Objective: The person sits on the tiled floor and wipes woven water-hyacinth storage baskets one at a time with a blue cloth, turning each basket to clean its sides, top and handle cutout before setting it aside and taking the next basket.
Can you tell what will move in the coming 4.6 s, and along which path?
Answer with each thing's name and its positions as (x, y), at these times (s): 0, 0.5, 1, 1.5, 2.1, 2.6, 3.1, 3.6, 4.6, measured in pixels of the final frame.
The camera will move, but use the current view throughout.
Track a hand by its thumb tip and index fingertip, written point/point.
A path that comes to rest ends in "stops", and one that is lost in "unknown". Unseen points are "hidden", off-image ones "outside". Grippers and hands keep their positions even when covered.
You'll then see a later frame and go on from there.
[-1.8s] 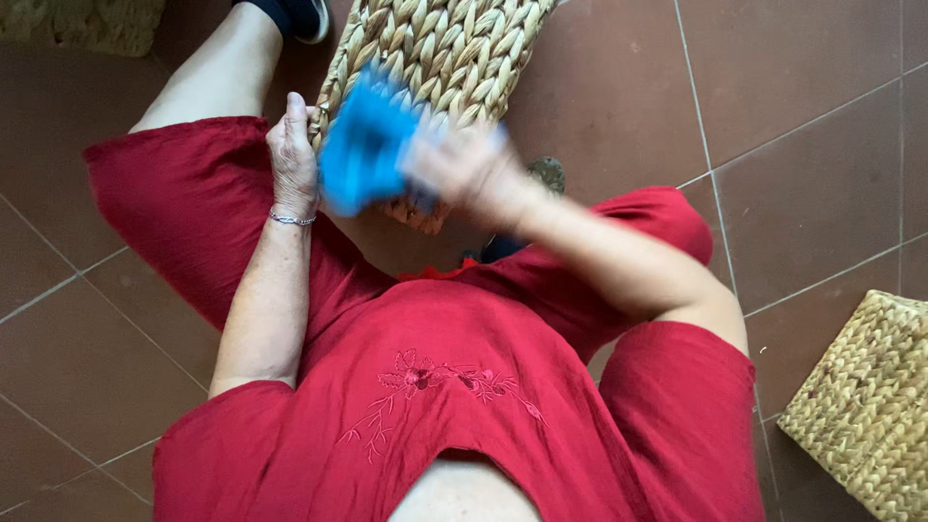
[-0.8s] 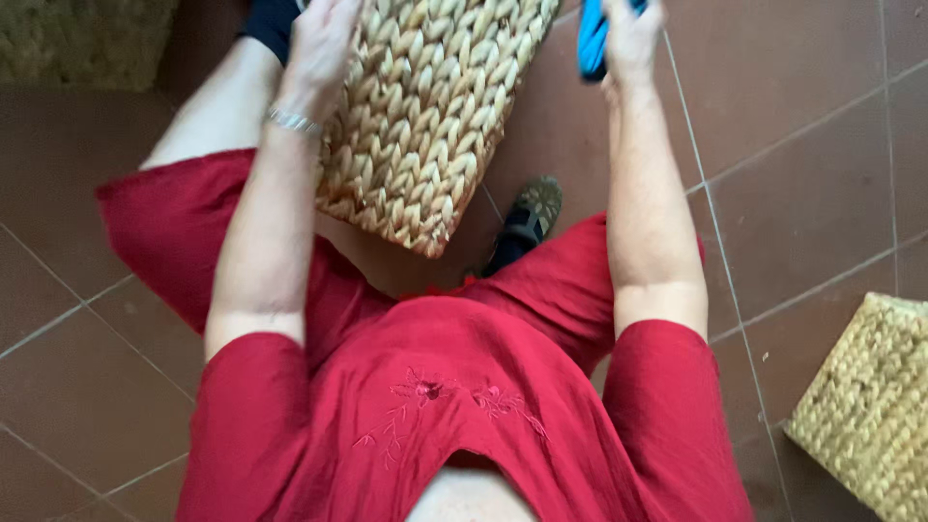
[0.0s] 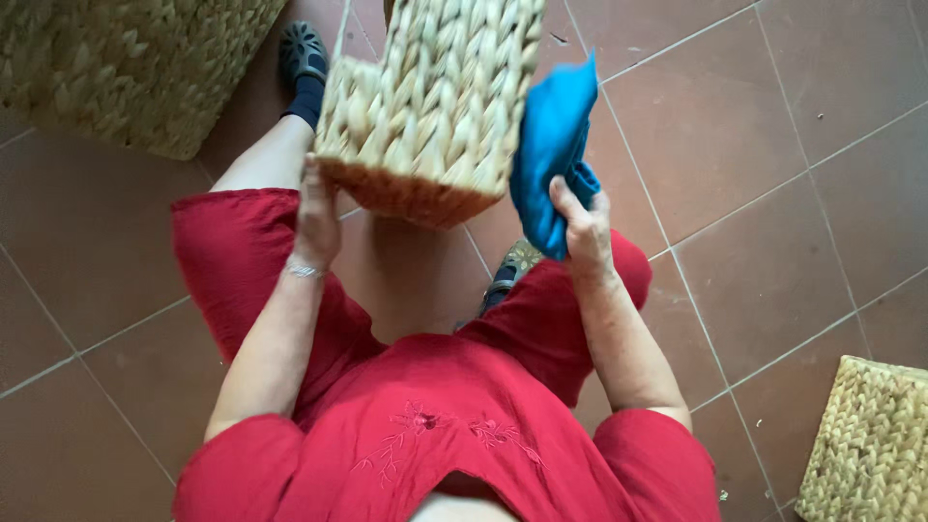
small woven basket with handle cutouts: (431, 101) (440, 82) (422, 100) (427, 103) (428, 94) (433, 81) (409, 106) (414, 112) (401, 117)
blue cloth: (554, 152) (369, 182) (397, 9) outside outside (355, 170) outside outside (377, 16)
left hand: (306, 158)/(337, 137) (330, 174)/(324, 151) (320, 160)/(338, 147) (345, 139)/(365, 129) (335, 125)/(353, 115) (319, 130)/(355, 140) (306, 135)/(332, 137) (308, 138)/(343, 144) (288, 160)/(325, 160)
right hand: (559, 176)/(555, 156) (436, 211)/(399, 182) (459, 81)/(426, 23) outside (460, 21)/outside (413, 200)/(383, 167) (428, 44)/outside outside (417, 84)/(410, 34)

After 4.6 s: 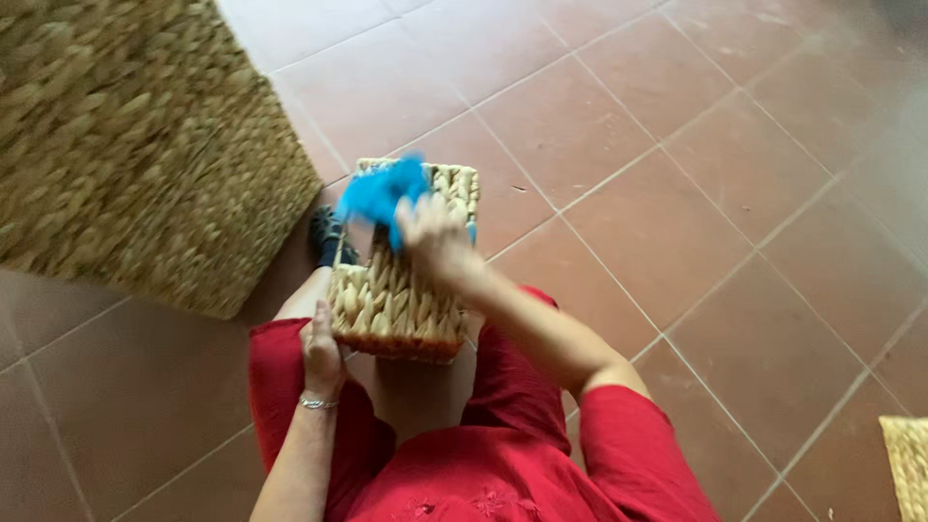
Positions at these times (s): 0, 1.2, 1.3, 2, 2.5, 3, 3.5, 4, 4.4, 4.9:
small woven basket with handle cutouts: (406, 261) (414, 236) (420, 235) (426, 217) (424, 237) (438, 234) (437, 244) (447, 247) (462, 224) (413, 307)
blue cloth: (384, 196) (384, 205) (395, 164) (409, 264) (402, 138) (405, 216) (411, 257) (576, 219) (570, 235) (428, 263)
left hand: (318, 305)/(347, 302) (339, 276)/(340, 265) (347, 262)/(357, 260) (382, 272)/(392, 265) (388, 271)/(404, 266) (389, 284)/(396, 267) (381, 295)/(394, 283) (385, 268)/(411, 264) (378, 281)/(408, 273) (314, 361)/(331, 353)
right hand: (416, 234)/(408, 203) (432, 232)/(422, 204) (440, 193)/(433, 166) (451, 277)/(422, 257) (436, 165)/(426, 145) (452, 223)/(430, 199) (458, 283)/(438, 251) (574, 255)/(571, 239) (564, 251)/(575, 229) (460, 293)/(460, 263)

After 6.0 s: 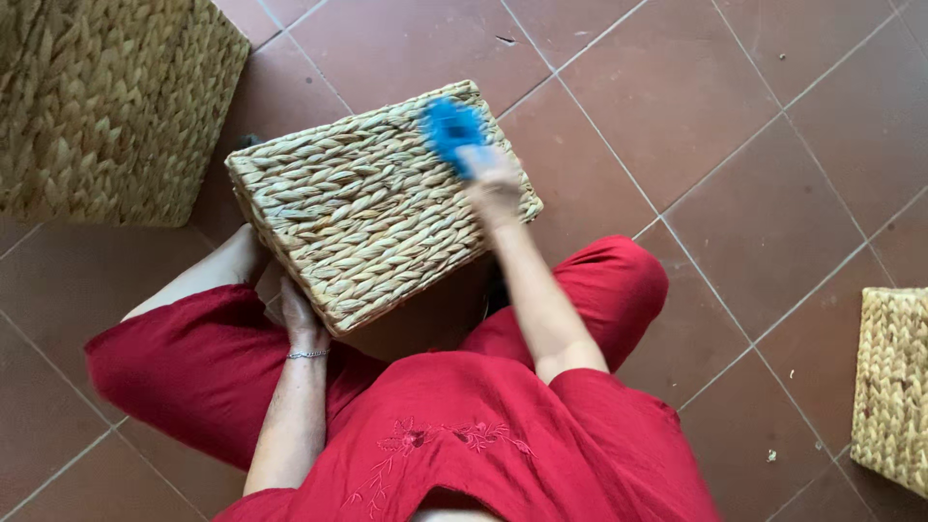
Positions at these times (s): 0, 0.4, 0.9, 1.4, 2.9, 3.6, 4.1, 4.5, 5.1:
small woven basket with handle cutouts: (380, 203) (382, 201) (377, 205) (394, 197) (395, 177) (398, 173) (387, 193) (401, 179) (385, 205)
blue cloth: (454, 133) (380, 169) (485, 117) (295, 228) (558, 117) (315, 247) (469, 59) (317, 249) (446, 81)
left hand: (279, 266)/(302, 245) (284, 264)/(309, 243) (292, 264)/(311, 246) (290, 261)/(313, 242) (264, 229)/(294, 206) (270, 227)/(270, 210) (278, 229)/(281, 214) (268, 232)/(280, 214) (271, 239)/(279, 222)
right hand: (466, 174)/(457, 150) (372, 221)/(372, 193) (474, 145)/(489, 117) (357, 250)/(325, 228) (543, 118)/(580, 94) (364, 259)/(331, 251) (464, 120)/(486, 63) (365, 261)/(335, 250) (453, 144)/(456, 101)

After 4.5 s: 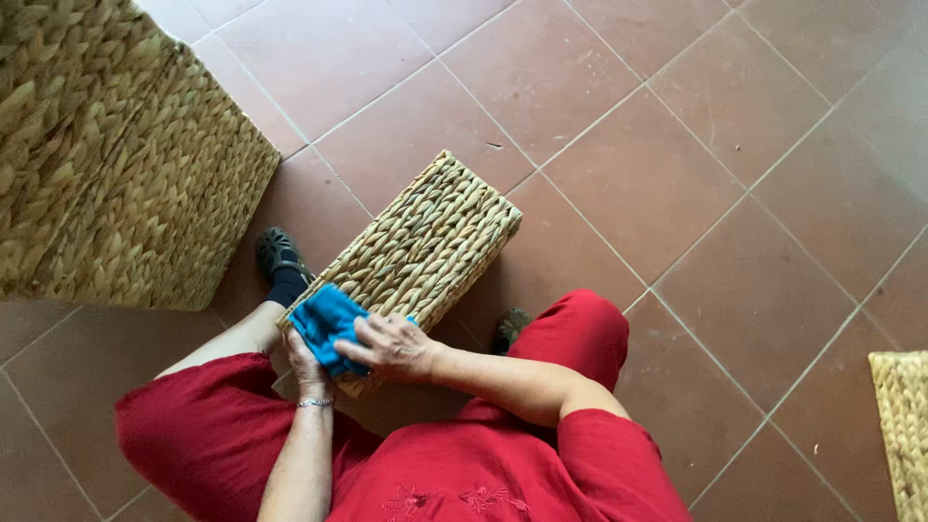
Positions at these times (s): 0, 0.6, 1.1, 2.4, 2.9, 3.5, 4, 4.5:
small woven basket with handle cutouts: (409, 264) (394, 288) (402, 274) (418, 264) (406, 271) (400, 274) (414, 274) (438, 283)
blue cloth: (331, 328) (447, 182) (386, 233) (332, 342) (436, 194) (450, 161) (465, 173) (428, 191)
left hand: (287, 314)/(299, 298) (288, 320)/(297, 305) (287, 324)/(302, 306) (288, 321)/(308, 302) (286, 314)/(296, 296) (293, 303)/(294, 293) (284, 301)/(307, 290) (308, 293)/(320, 289)
right hand: (373, 338)/(346, 328) (455, 232)/(456, 197) (429, 265)/(414, 240) (371, 360)/(344, 341) (452, 228)/(446, 200) (476, 194)/(475, 154) (475, 182)/(472, 156) (450, 227)/(438, 190)

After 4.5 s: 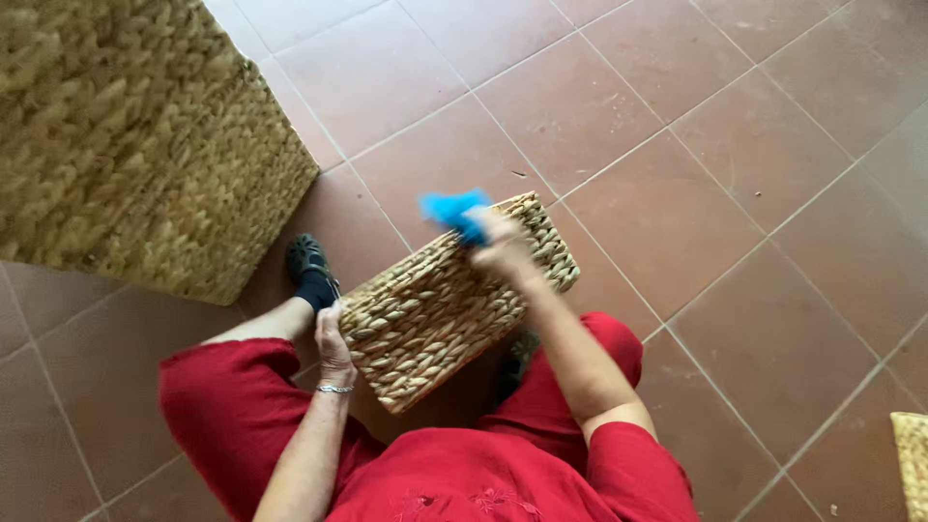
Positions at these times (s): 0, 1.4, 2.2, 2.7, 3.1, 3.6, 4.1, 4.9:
small woven basket with handle cutouts: (457, 304) (428, 275) (436, 277) (435, 282) (436, 281) (432, 280) (438, 290) (428, 290)
blue cloth: (457, 215) (563, 197) (434, 227) (498, 219) (459, 228) (531, 231) (382, 301) (406, 272)
left hand: (331, 302)/(343, 299) (329, 341)/(321, 316) (336, 248)/(326, 263) (340, 267)/(324, 268) (340, 285)/(327, 273) (337, 295)/(327, 283) stops
right hand: (475, 250)/(466, 214) (565, 205)/(568, 189) (447, 256)/(438, 224) (490, 244)/(504, 212) (444, 262)/(445, 241) (508, 252)/(525, 224) (409, 344)/(400, 320) (434, 298)/(416, 282)

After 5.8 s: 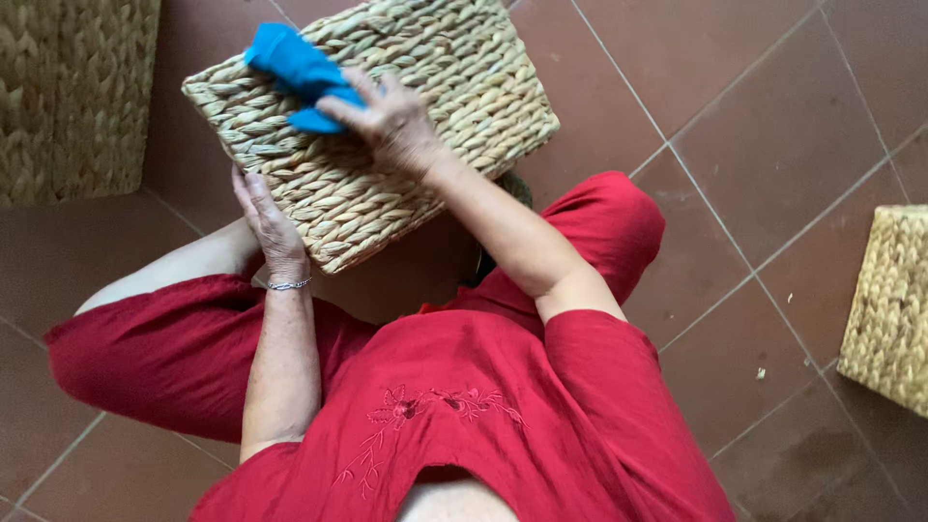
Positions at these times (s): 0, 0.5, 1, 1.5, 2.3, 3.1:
small woven basket with handle cutouts: (374, 128) (363, 113) (404, 127) (411, 123) (376, 141) (368, 119)
blue cloth: (304, 75) (406, 108) (357, 172) (371, 183) (375, 186) (509, 75)
left hand: (248, 178)/(240, 154) (238, 169)/(225, 146) (359, 116)/(346, 86) (338, 155)/(333, 124) (362, 200)/(364, 164) (277, 182)/(256, 168)
right hand: (362, 110)/(322, 91) (407, 172)/(399, 137) (360, 190)/(349, 152) (378, 174)/(366, 155) (411, 162)/(410, 159) (498, 102)/(523, 53)

